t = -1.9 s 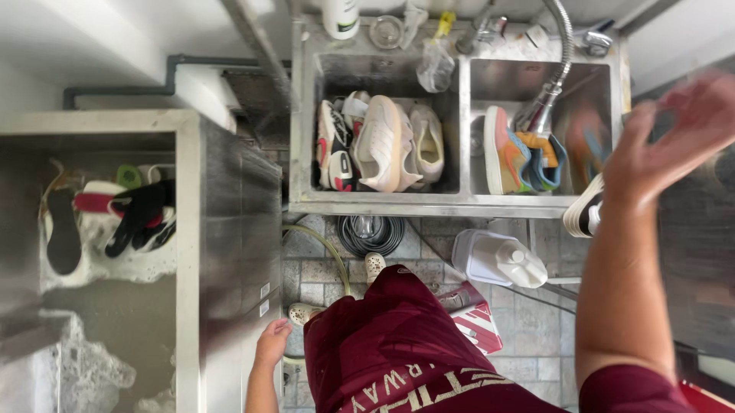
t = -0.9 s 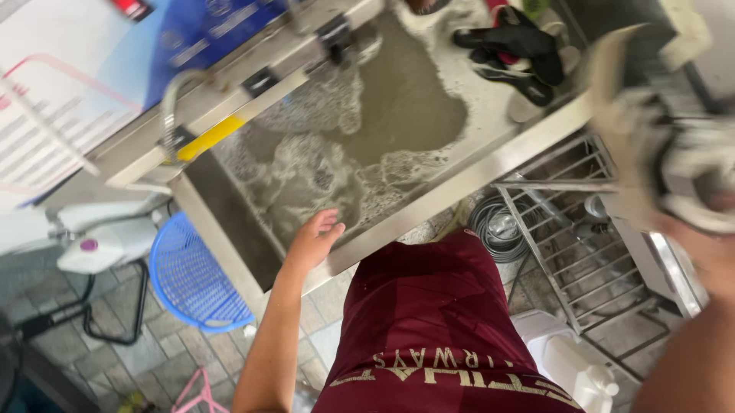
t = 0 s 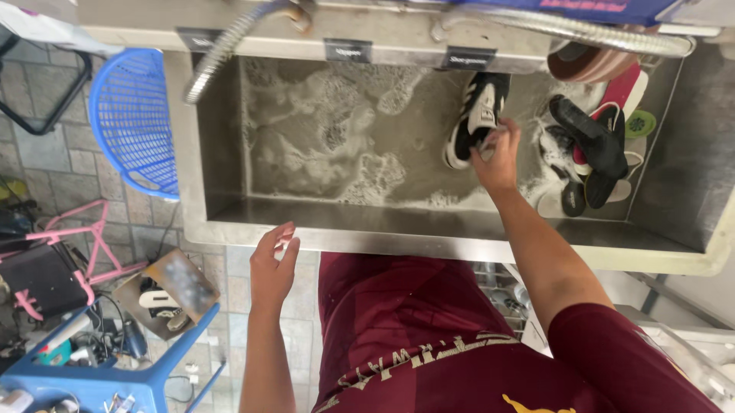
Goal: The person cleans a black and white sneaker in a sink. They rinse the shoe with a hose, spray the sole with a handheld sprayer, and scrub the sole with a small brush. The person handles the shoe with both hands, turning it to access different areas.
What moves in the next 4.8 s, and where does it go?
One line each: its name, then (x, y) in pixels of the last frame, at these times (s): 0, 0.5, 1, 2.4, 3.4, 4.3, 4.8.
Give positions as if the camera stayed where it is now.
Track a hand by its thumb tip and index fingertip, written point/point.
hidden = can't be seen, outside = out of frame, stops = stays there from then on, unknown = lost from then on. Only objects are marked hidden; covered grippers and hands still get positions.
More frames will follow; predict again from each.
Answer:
black and white striped sneaker: (479, 115) (453, 106) (486, 106) (389, 183) (394, 201) (356, 122) (366, 151)
left hand: (295, 240)/(290, 226) (313, 242)/(307, 224) (318, 245)/(313, 227) (317, 116)/(320, 102) (368, 202)/(378, 149) (312, 129)/(291, 84) (323, 150)/(311, 104)
right hand: (475, 153)/(492, 137) (441, 127)/(435, 122) (459, 153)/(504, 140) (429, 215)/(419, 173) (397, 192)/(394, 170) (424, 155)/(443, 121) (420, 193)/(434, 182)

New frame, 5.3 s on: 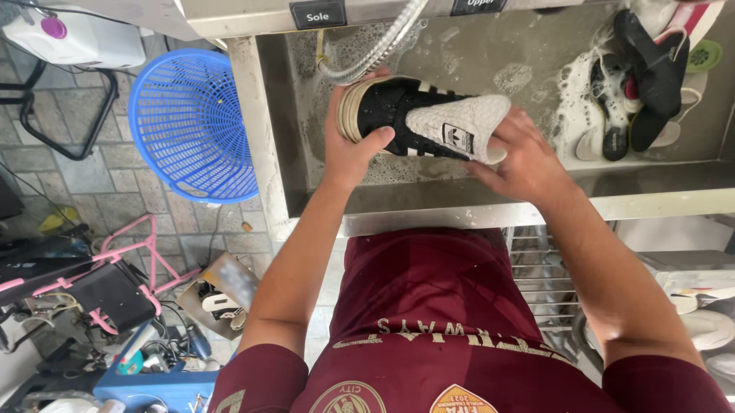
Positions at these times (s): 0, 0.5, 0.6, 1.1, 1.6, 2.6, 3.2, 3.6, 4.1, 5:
black and white striped sneaker: (419, 118) (456, 115) (460, 129) (485, 132) (446, 91) (344, 18) (333, 22) (347, 39) (312, 37) (336, 21)
left hand: (392, 130)/(370, 74) (453, 165)/(422, 76) (463, 181)/(463, 101) (465, 192)/(496, 118) (428, 143)/(389, 102) outside outside outside outside outside
right hand: (471, 165)/(468, 138) (445, 147)/(440, 138) (439, 151)/(437, 126) (462, 113)/(441, 96) (436, 155)/(427, 141) outside (324, 13)/outside (349, 81)/(361, 26) (293, 27)/outside outside

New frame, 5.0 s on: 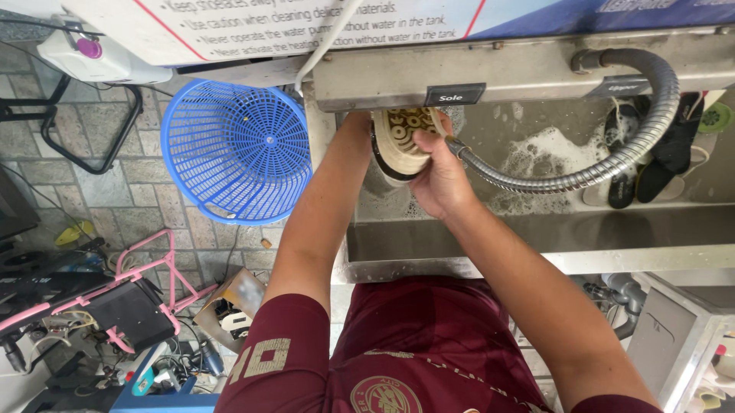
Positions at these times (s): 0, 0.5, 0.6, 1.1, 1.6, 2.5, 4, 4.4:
black and white striped sneaker: (404, 133) (410, 152) (411, 149) (408, 146) (434, 155) (474, 186) (447, 170) (423, 159)
left hand: (355, 46)/(389, 37) (365, 86)/(402, 85) (365, 86)/(402, 83) (361, 83)/(403, 82) (380, 96)/(414, 94) (411, 204)/(397, 179) (471, 214)/(415, 171) (427, 166)/(400, 139)
right hand: (419, 135)/(420, 111) (431, 207)/(426, 148) (430, 201)/(428, 143) (431, 197)/(420, 140) (467, 201)/(460, 149) (578, 137)/(523, 139) (438, 91)/(405, 99) (429, 80)/(397, 89)

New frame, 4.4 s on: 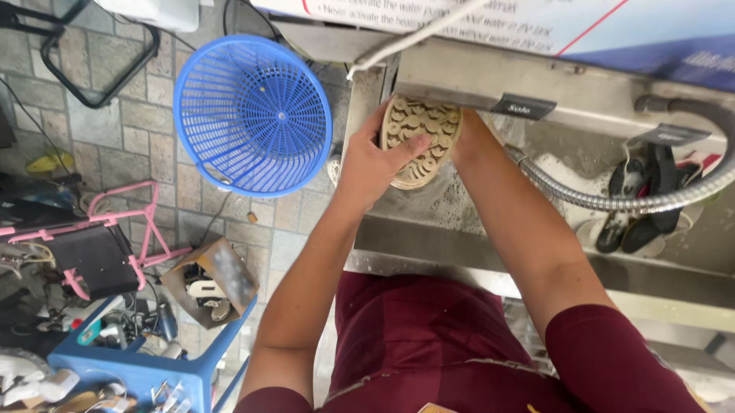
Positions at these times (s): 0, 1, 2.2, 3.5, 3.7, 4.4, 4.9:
black and white striped sneaker: (421, 128) (447, 131) (444, 163) (440, 169) (450, 171) (482, 138) (491, 135)
left hand: (425, 140)/(403, 97) (452, 157)/(416, 103) (448, 237)/(413, 173) (375, 210)/(405, 148) (382, 157)/(424, 132) (395, 71)/(411, 64) (394, 77)/(420, 67)
right hand: (454, 34)/(414, 34) (468, 22)/(427, 26) (461, 87)/(424, 97) (526, 107)/(459, 106) (538, 154)/(494, 130) (543, 141)/(507, 126) (553, 152)/(523, 124)

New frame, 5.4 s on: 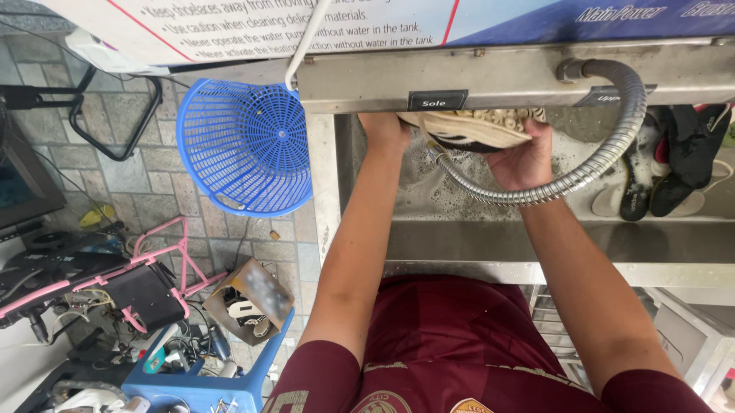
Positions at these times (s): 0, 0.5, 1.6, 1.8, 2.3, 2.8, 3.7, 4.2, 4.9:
black and white striped sneaker: (471, 127) (449, 127) (461, 123) (462, 134) (411, 158) (395, 143) (399, 141) (409, 163) (424, 185)
left hand: (375, 82)/(382, 73) (354, 88)/(363, 76) (367, 100)/(387, 88) (362, 109)/(387, 94) (329, 174)/(339, 163) (353, 163)/(354, 153) (352, 164)/(352, 148) (362, 194)/(354, 151) (413, 253)/(382, 194)
right hand: (532, 122)/(496, 103) (505, 124)/(470, 113) (533, 144)/(502, 116) (537, 153)/(510, 119) (491, 91)/(456, 98) (472, 73)/(452, 69) (489, 76)/(473, 70) (507, 101)/(481, 93) (479, 107)/(429, 108)

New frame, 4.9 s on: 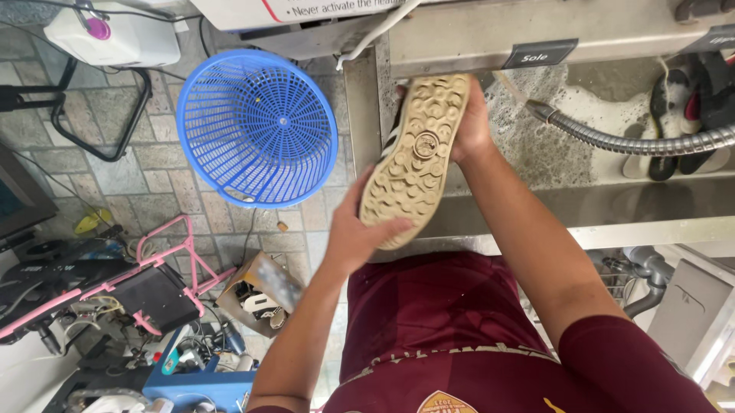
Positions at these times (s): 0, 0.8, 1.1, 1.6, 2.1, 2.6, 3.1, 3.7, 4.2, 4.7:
black and white striped sneaker: (416, 155) (442, 156) (446, 150) (442, 128) (399, 73) (396, 69) (404, 63) (417, 73) (448, 72) (458, 75)
left hand: (409, 223)/(374, 169) (463, 226)/(402, 162) (421, 211)/(394, 157) (377, 136)/(369, 104) (299, 59)/(318, 30) (300, 59)/(313, 30) (306, 45)/(327, 22) (315, 68)/(333, 38) (344, 61)/(366, 37) (354, 68)/(365, 39)
right hand: (466, 68)/(415, 75) (449, 55)/(402, 71) (492, 58)/(450, 62) (521, 118)/(492, 104) (467, 46)/(435, 59) (461, 38)/(433, 56) (483, 20)/(450, 30) (510, 33)/(467, 35) (546, 41)/(500, 33) (545, 67)/(510, 44)

